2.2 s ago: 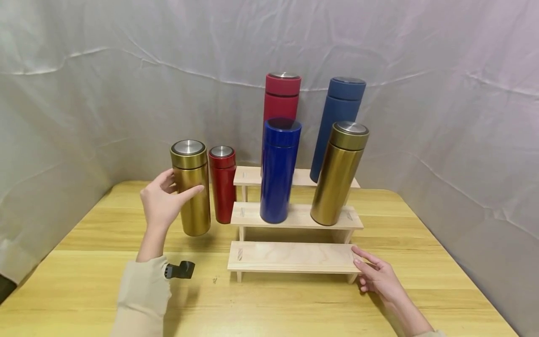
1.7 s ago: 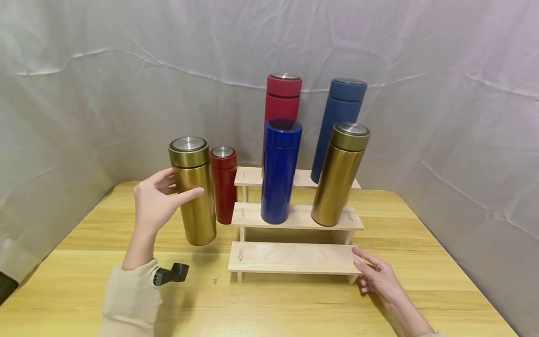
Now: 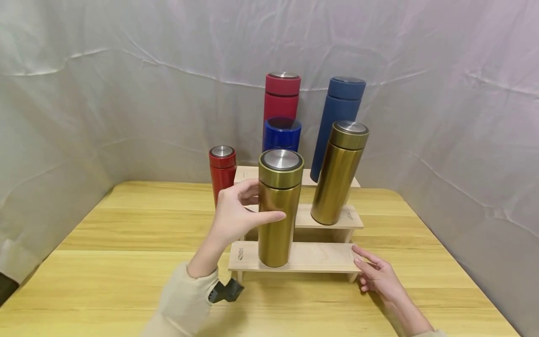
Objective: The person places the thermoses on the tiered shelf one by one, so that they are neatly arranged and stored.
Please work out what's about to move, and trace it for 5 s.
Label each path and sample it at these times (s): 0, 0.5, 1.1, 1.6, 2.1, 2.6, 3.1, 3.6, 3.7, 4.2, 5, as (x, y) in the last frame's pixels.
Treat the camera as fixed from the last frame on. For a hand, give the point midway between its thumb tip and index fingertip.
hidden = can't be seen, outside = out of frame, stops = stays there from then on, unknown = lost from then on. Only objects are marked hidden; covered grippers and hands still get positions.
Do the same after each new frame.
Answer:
gold thermos: (278, 209) (307, 214) (331, 218) (341, 219) (346, 221) stops
left hand: (278, 200) (307, 205) (334, 211) (344, 210) (350, 212) (351, 211) (347, 212) (331, 214) (328, 214) (305, 207) (241, 179)

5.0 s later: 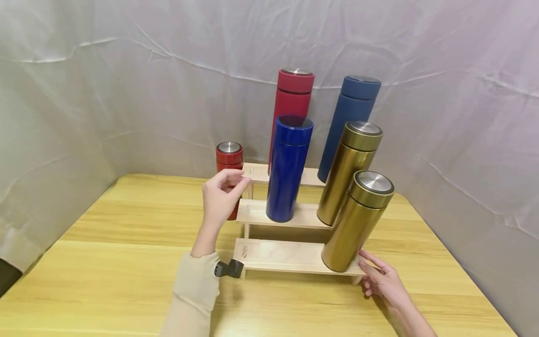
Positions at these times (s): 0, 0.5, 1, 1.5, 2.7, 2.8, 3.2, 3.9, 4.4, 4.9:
glossy red thermos: (230, 181) (230, 181) (230, 181) (230, 181) (230, 181) (230, 181) (228, 181) (218, 181) (216, 186) (215, 193)
left hand: (249, 177) (225, 174) (223, 172) (226, 169) (231, 170) (232, 170) (230, 170) (219, 168) (216, 171) (215, 177)

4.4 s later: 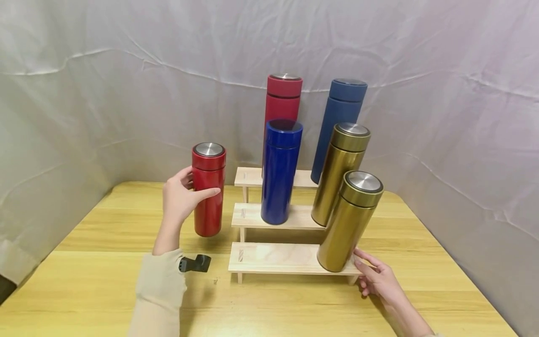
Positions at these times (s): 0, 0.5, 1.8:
glossy red thermos: (209, 190) (207, 197) (257, 213)
left hand: (210, 176) (209, 182) (258, 204)

